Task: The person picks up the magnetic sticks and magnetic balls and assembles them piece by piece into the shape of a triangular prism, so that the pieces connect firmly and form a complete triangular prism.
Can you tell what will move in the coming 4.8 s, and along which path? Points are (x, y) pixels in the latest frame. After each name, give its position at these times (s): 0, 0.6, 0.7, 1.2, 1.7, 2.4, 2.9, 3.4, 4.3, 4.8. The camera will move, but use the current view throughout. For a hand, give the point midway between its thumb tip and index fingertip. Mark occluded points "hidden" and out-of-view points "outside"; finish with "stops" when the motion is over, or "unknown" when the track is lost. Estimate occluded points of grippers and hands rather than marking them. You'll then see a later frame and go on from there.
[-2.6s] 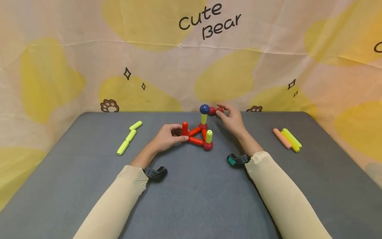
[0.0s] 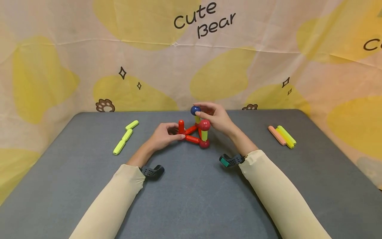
red magnetic ball: hidden hidden hidden (208, 109) (207, 111) (185, 95) (179, 115) (180, 117) (181, 118) (179, 123)
right hand: (193, 110) (198, 104) (199, 103) (206, 107) (203, 109) (184, 94) (175, 115) (191, 102) (202, 139) (200, 140)

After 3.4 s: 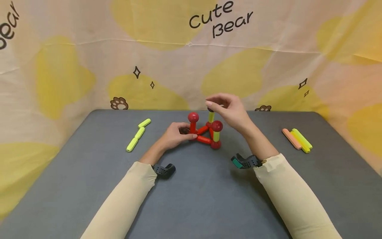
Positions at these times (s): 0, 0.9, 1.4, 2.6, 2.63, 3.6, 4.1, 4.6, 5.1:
blue magnetic ball: (211, 108) (211, 107) (205, 109) (206, 109) (206, 109) (206, 109) (206, 109) (206, 109) (199, 107)
red magnetic ball: (217, 126) (222, 125) (220, 125) (220, 125) (220, 125) (220, 125) (220, 125) (220, 125) (223, 113)
red magnetic ball: (193, 118) (193, 119) (191, 123) (192, 124) (192, 124) (192, 124) (192, 124) (192, 124) (202, 125)
short lime magnetic stick: (144, 123) (144, 123) (144, 123) (154, 125) (154, 125) (180, 105) (205, 124) (206, 125) (213, 118)
left hand: (194, 133) (193, 134) (189, 136) (152, 124) (152, 124) (179, 106) (204, 125) (203, 124) (202, 139)
right hand: (205, 103) (213, 140) (212, 141) (212, 141) (212, 141) (212, 141) (212, 141) (212, 142) (218, 136)

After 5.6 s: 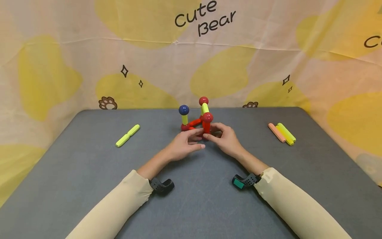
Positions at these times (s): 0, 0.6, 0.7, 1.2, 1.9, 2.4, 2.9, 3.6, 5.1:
red triangular magnetic frame with upright sticks: (196, 125) (197, 127) (197, 127) (197, 127) (197, 127) (197, 127) (197, 127) (193, 133) (195, 128)
blue magnetic ball: (184, 110) (184, 111) (184, 111) (184, 111) (184, 111) (184, 111) (184, 111) hidden (209, 120)
red magnetic ball: (204, 101) (203, 102) (203, 102) (203, 102) (203, 102) (203, 102) (203, 102) (196, 107) (182, 116)
red magnetic ball: (207, 118) (208, 118) (208, 118) (208, 118) (208, 118) (208, 118) (208, 118) (203, 124) (200, 104)
short lime magnetic stick: (205, 108) (205, 109) (205, 109) (205, 109) (205, 109) (205, 109) (205, 109) (199, 114) (192, 110)
short lime magnetic stick: (134, 130) (134, 130) (134, 130) (139, 125) (140, 117) (135, 114) (177, 110) (190, 122) (204, 111)
short lime magnetic stick: (122, 140) (122, 140) (122, 140) (128, 136) (135, 132) (139, 129) stops
left hand: (201, 138) (138, 125) (134, 128) (133, 127) (135, 119) (130, 115) (171, 112) (184, 122) (198, 144)

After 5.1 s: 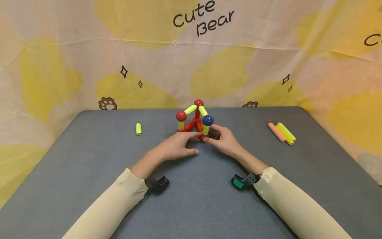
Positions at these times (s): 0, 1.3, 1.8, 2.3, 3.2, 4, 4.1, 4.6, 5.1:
short lime magnetic stick: (138, 129) (162, 110) (193, 118) (195, 121) (197, 117) stops
long peach magnetic stick: (276, 132) (276, 132) (276, 132) (276, 132) (276, 132) (257, 130) (255, 129) (244, 128) (213, 130)
left hand: (197, 144) (163, 110) (195, 119) (196, 121) (185, 117) (180, 117) stops
right hand: (201, 134) (203, 131) (201, 133) (200, 135) (215, 127) (259, 121) (259, 121) (240, 126) (212, 129)

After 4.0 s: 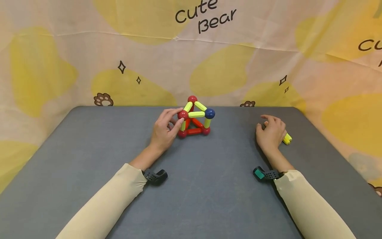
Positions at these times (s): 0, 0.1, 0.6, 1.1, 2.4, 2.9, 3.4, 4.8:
long peach magnetic stick: (256, 129) (254, 129) (243, 127) (214, 129) (196, 124) (197, 125) (196, 126) (196, 121)
right hand: (258, 120) (258, 121) (238, 125) (212, 127) (197, 122) (196, 125) (195, 131) (206, 117)

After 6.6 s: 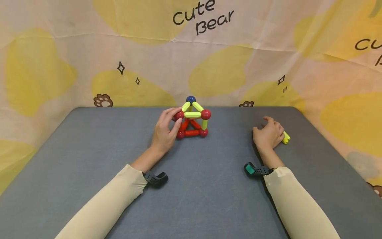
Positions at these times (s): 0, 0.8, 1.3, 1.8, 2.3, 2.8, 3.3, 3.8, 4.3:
blue magnetic ball: (191, 100) (191, 100) (191, 100) (191, 100) (191, 100) (191, 100) (191, 100) (191, 100) (179, 99)
red magnetic ball: (206, 115) (206, 115) (206, 115) (206, 115) (206, 115) (206, 115) (206, 115) (206, 115) (202, 105)
short lime magnetic stick: (198, 106) (198, 106) (198, 106) (198, 106) (198, 106) (198, 106) (198, 106) (198, 106) (191, 101)
long yellow magnetic stick: (285, 141) (246, 127) (236, 129) (226, 120) (201, 112) (201, 117) (200, 117) (196, 120) (201, 118)
right hand: (260, 121) (237, 125) (229, 125) (220, 120) (201, 122) (193, 122) (191, 122) (189, 125) (204, 118)

